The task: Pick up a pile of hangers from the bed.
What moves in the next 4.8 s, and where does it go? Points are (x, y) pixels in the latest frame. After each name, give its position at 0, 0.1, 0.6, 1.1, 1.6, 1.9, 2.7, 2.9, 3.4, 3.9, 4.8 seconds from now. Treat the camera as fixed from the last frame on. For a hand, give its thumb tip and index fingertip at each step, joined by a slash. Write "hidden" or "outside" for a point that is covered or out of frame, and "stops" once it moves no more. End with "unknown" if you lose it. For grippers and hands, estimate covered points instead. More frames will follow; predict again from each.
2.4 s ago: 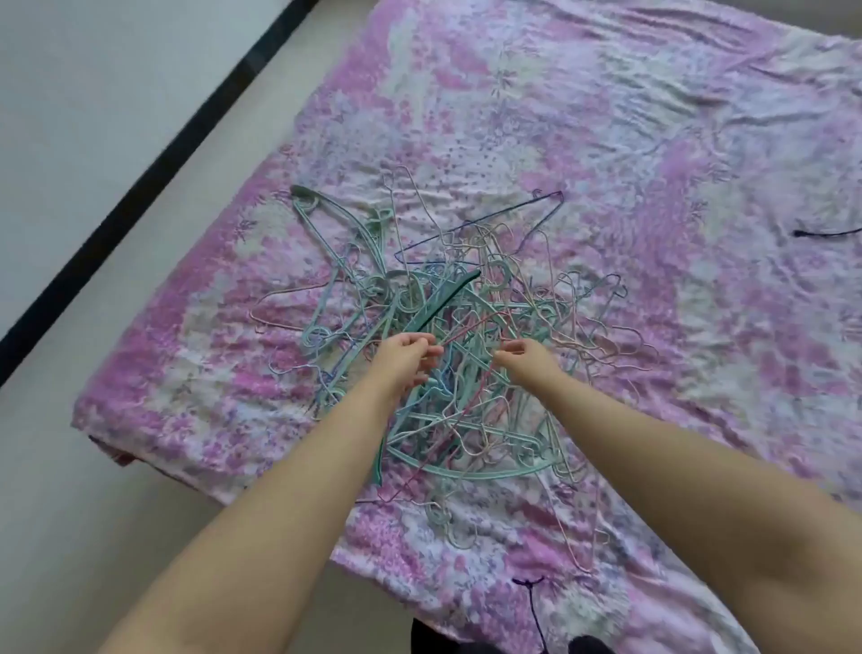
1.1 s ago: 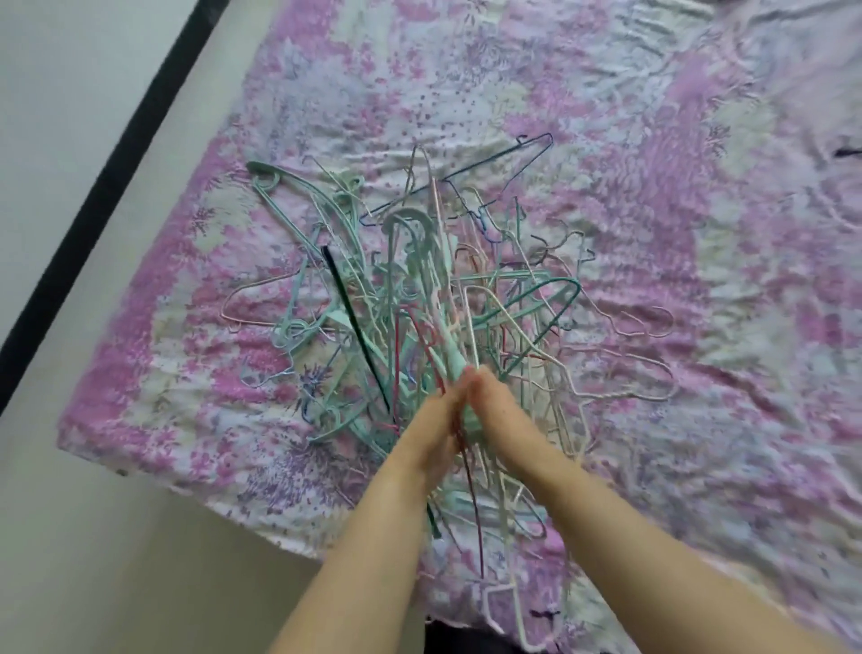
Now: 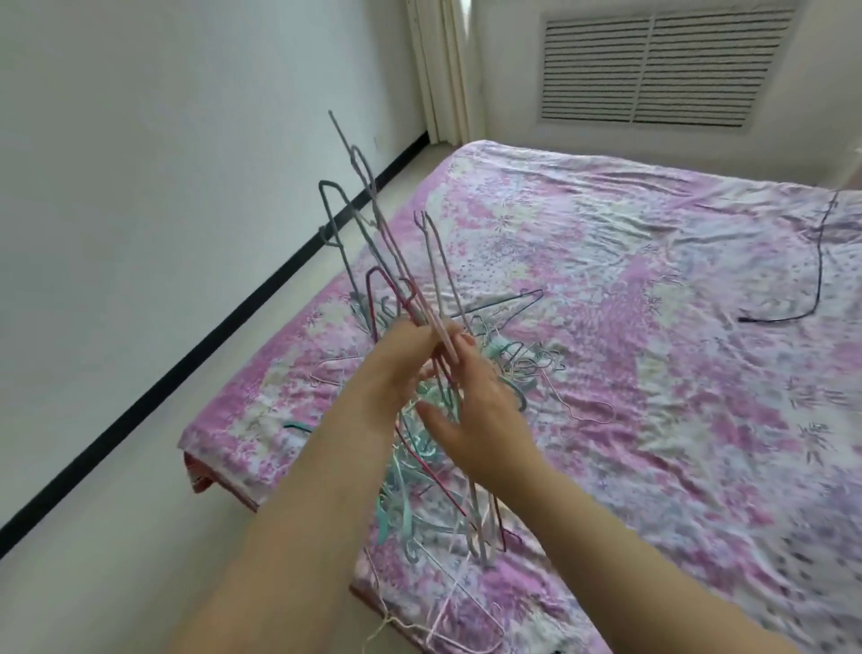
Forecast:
bunch of colorful hangers: (428, 337) (420, 336) (397, 336) (328, 351) (294, 461) (373, 514) (367, 562) (363, 569) (391, 534) (321, 588) (318, 583)
left hand: (465, 330)/(464, 338) (461, 312)/(454, 334) (400, 282)/(406, 327) (302, 305)/(295, 360) (244, 421)/(248, 437) (312, 440)/(313, 455) (358, 457)/(355, 480) (364, 464)/(358, 484) (408, 409)/(431, 441) (340, 484)/(329, 498) (323, 470)/(330, 493)
right hand: (419, 402)/(445, 329) (415, 406)/(429, 337) (511, 455)/(501, 503) (461, 467)/(462, 496) (530, 453)/(538, 462) (506, 470)/(543, 506) (556, 474)/(553, 468) (528, 425)/(527, 404) (428, 439)/(435, 403) (483, 426)/(480, 408) (508, 442)/(505, 423)

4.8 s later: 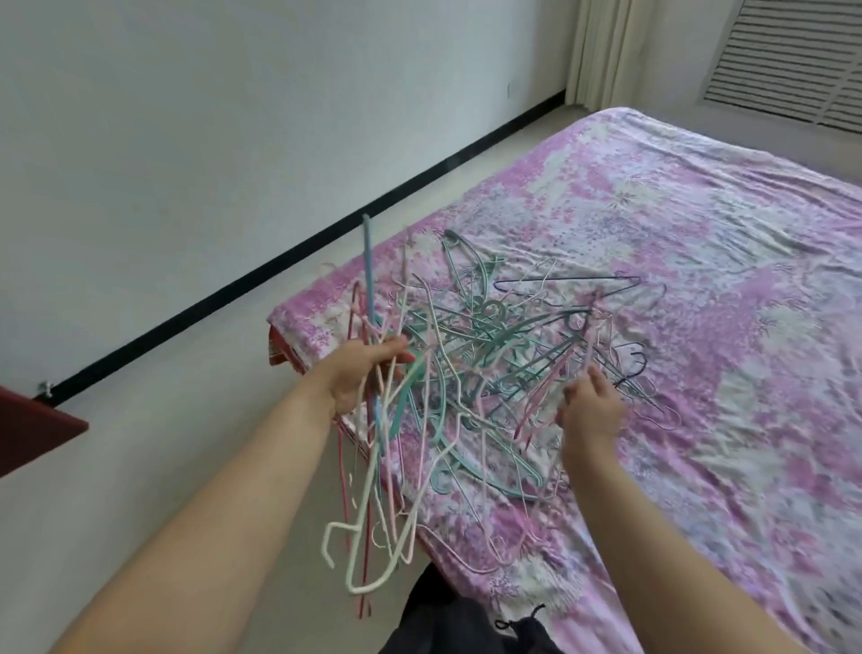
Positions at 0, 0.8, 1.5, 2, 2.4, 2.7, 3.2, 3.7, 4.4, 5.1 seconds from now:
bunch of colorful hangers: (384, 425) (393, 407) (362, 413) (383, 276) (385, 321) (405, 378) (381, 416) (347, 423) (265, 420) (222, 479)
red hanger: hidden (507, 351) (507, 351) (657, 157) (534, 236) (467, 284) (451, 314) (443, 296) (260, 278) (224, 326)
left hand: (407, 344)/(408, 364) (447, 360)/(442, 371) (410, 385)/(388, 403) (393, 304)/(376, 317) (391, 270)/(403, 281) (389, 293)/(407, 305) (360, 345)/(374, 360) (344, 336)/(363, 349) (202, 336)/(223, 336) (170, 396)/(192, 394)
right hand: (575, 379)/(576, 366) (410, 354)/(417, 390) (477, 358)/(518, 339) (487, 168)/(482, 148) (411, 273)/(402, 259) (384, 329)/(372, 323) (405, 338)/(376, 331) (457, 354)/(465, 380) (426, 433)/(451, 364) (395, 395)/(411, 405)

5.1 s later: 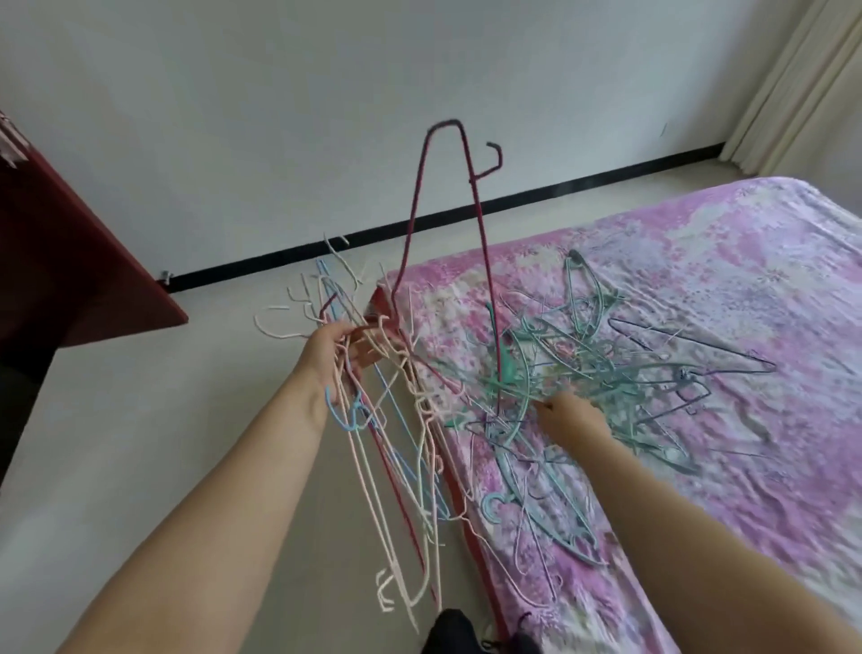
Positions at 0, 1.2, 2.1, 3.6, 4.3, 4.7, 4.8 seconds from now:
bunch of colorful hangers: (384, 418) (488, 402) (509, 391) (568, 429) (480, 379) (411, 364) (386, 377)
red hanger: (447, 283) (553, 268) (572, 281) (643, 481) (474, 479) (395, 476) (379, 485)
left hand: (358, 328)/(384, 333) (459, 323)/(476, 327) (491, 316)/(517, 328) (620, 376)/(610, 382) (497, 353)/(486, 326) (409, 334)/(394, 313) (383, 342)/(369, 321)
right hand: (537, 398)/(547, 413) (600, 442)/(608, 443) (671, 401)/(677, 435) (613, 374)/(600, 352) (575, 439)/(624, 416) (559, 403)/(569, 429) (562, 395)/(575, 420)

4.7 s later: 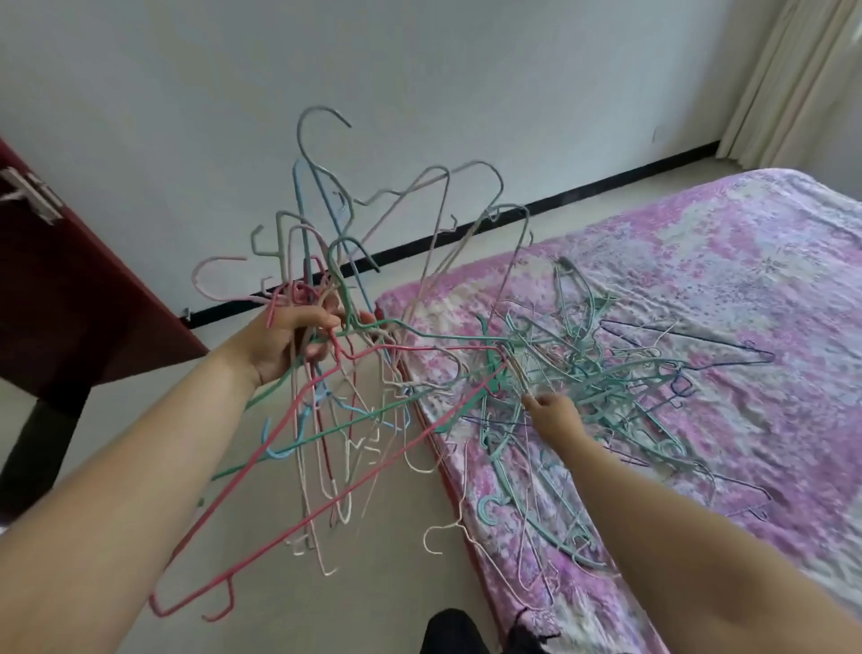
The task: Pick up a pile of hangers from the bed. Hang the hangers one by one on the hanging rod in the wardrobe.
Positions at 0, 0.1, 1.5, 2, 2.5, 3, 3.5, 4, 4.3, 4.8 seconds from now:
bunch of colorful hangers: (350, 357) (330, 370) (312, 482) (372, 436) (409, 420) (233, 527) outside outside outside hidden
pale green hanger: hidden hidden hidden hidden (668, 413) (452, 480) outside outside outside hidden
red hanger: (330, 452) (319, 460) (309, 570) (370, 512) (409, 482) (245, 595) outside outside outside hidden
left hand: (343, 330)/(335, 314) (321, 339)/(315, 323) (311, 424)/(309, 428) (372, 384)/(373, 386) (391, 365)/(393, 366) (178, 479)/(172, 497) outside outside unknown
right hand: (522, 396)/(532, 420) (524, 389)/(534, 410) (549, 484)/(553, 474) (604, 471)/(589, 457) (649, 419)/(643, 404) (431, 428)/(431, 424) (161, 637)/(144, 619) outside outside unknown

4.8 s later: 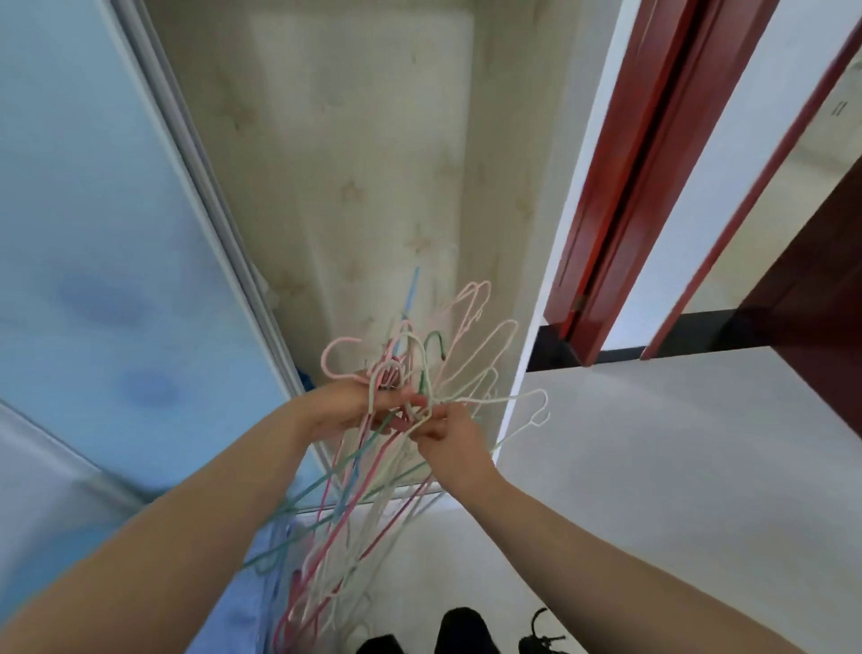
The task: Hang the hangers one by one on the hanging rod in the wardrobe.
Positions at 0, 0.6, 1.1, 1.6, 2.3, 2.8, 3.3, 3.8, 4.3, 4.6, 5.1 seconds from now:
bunch of colorful hangers: (384, 445) (309, 377) (315, 348) (304, 338) (331, 337) (345, 305) (371, 231) (364, 211) (367, 231) (361, 241) (341, 278)
pale green hanger: (465, 432) (342, 350) (355, 330) (354, 335) (408, 321) (461, 208) (472, 48) (493, 67) (464, 74) stops
red hanger: (364, 519) (292, 442) (294, 409) (282, 398) (329, 392) (372, 348) (394, 270) (386, 256) (402, 268) (387, 279) (328, 332)
left hand: (422, 398)/(422, 400) (327, 333)/(331, 336) (344, 324)/(333, 322) (334, 308)/(328, 311) (359, 291)/(350, 297) (362, 262)/(355, 267) (378, 168)/(374, 170) (369, 144)/(371, 143) (378, 160)/(369, 159) (363, 173)/(357, 170) (371, 233)/(371, 238)
right hand: (423, 433)/(427, 423) (336, 349)/(347, 332) (402, 303)/(391, 274) (442, 286)/(452, 289) (502, 285)/(527, 281) (533, 146)/(554, 159) (528, 85)/(526, 79) (523, 117)/(521, 120) (388, 222)/(419, 229) (401, 268)/(415, 265) (438, 250)/(451, 231)

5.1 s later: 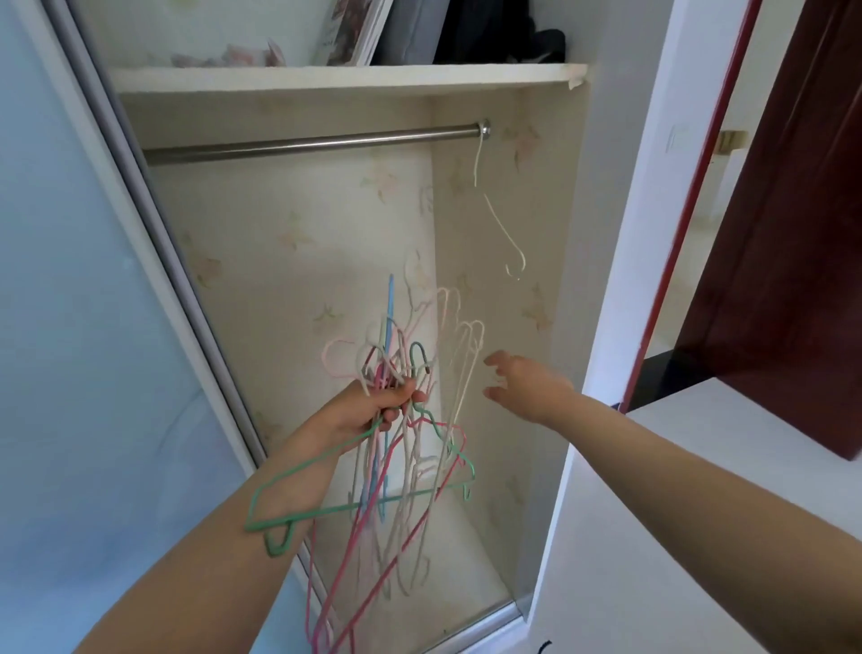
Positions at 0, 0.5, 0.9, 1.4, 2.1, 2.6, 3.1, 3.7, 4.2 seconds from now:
bunch of colorful hangers: (391, 445) (391, 494) (372, 496) (373, 481) (379, 402) (374, 356) (385, 386) (385, 406) (390, 429)
pale green hanger: (444, 432) (460, 460) (492, 480) (520, 438) (471, 217) (467, 211) (479, 228) stops
red hanger: (391, 519) (387, 584) (406, 570) (396, 546) (422, 443) (416, 404) (414, 442) (444, 453) (420, 502)
left hand: (414, 386)/(415, 391) (417, 437)/(420, 442) (395, 420)/(392, 441) (389, 416)/(391, 427) (374, 333)/(375, 334) (373, 291)/(374, 294) (385, 317)/(391, 321) (380, 353)/(383, 347) (400, 362)/(409, 359)
right hand: (485, 387)/(487, 361) (501, 377)/(504, 370) (530, 355)/(561, 357) (592, 363)/(612, 357) (522, 225)/(525, 238) (505, 220)/(504, 232) (469, 328)/(475, 339) (395, 422)/(400, 438) (447, 375)/(444, 376)

